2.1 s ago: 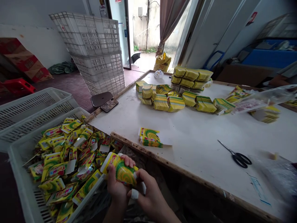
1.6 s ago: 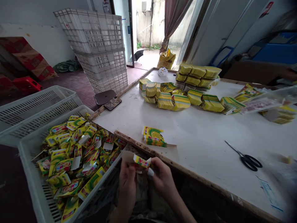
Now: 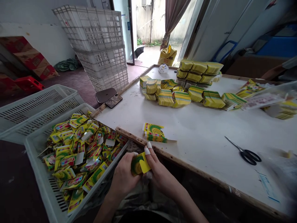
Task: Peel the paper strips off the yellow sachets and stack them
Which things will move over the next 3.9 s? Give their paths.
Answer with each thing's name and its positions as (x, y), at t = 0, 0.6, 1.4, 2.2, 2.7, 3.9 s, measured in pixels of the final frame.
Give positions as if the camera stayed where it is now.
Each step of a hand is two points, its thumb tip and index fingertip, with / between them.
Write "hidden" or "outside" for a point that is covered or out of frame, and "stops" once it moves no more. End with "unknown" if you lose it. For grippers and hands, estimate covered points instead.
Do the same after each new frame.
yellow sachet carton: (140, 164) (136, 156) hidden hidden hidden hidden
yellow sachet carton: (155, 131) (155, 131) (150, 133) (141, 158) (145, 165) (142, 166)
left hand: (142, 171)/(139, 156) (137, 161)/(128, 148) (131, 158)/(134, 150) (135, 157)/(135, 153) (150, 182)/(145, 155) (145, 174)/(141, 157)
right hand: (148, 170)/(144, 149) (144, 162)/(145, 142) (156, 144)/(158, 131) (142, 170)/(142, 162) (150, 169)/(146, 160) (150, 173)/(144, 166)

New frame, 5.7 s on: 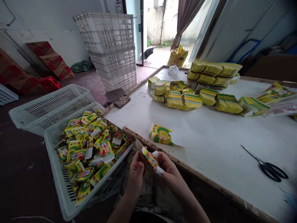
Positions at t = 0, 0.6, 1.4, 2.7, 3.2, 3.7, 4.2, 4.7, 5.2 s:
yellow sachet carton: (149, 159) (149, 159) (157, 177) (111, 145) (97, 140) stops
yellow sachet carton: (161, 133) (161, 133) (161, 133) (164, 133) (159, 135) (141, 162) (148, 168) (157, 176) (149, 169)
right hand: (151, 167)/(151, 158) (160, 166)/(154, 165) (156, 168)/(154, 151) (167, 145)/(168, 134) (165, 146)/(168, 136) (144, 175)/(146, 165) (156, 172)/(151, 172) (154, 170)/(148, 156) (153, 176)/(150, 155)

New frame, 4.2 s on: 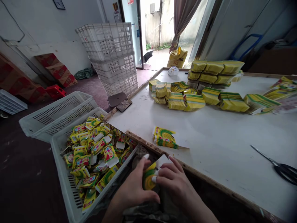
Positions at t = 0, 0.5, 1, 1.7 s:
yellow sachet carton: (152, 174) (161, 182) (153, 175) (143, 162)
left hand: (157, 194)/(148, 157) (158, 192)/(159, 174) (153, 184)/(150, 165) (149, 170)/(140, 155)
right hand: (161, 178)/(155, 177) (159, 175)/(152, 160) (158, 182)/(154, 160) (160, 164)/(160, 145)

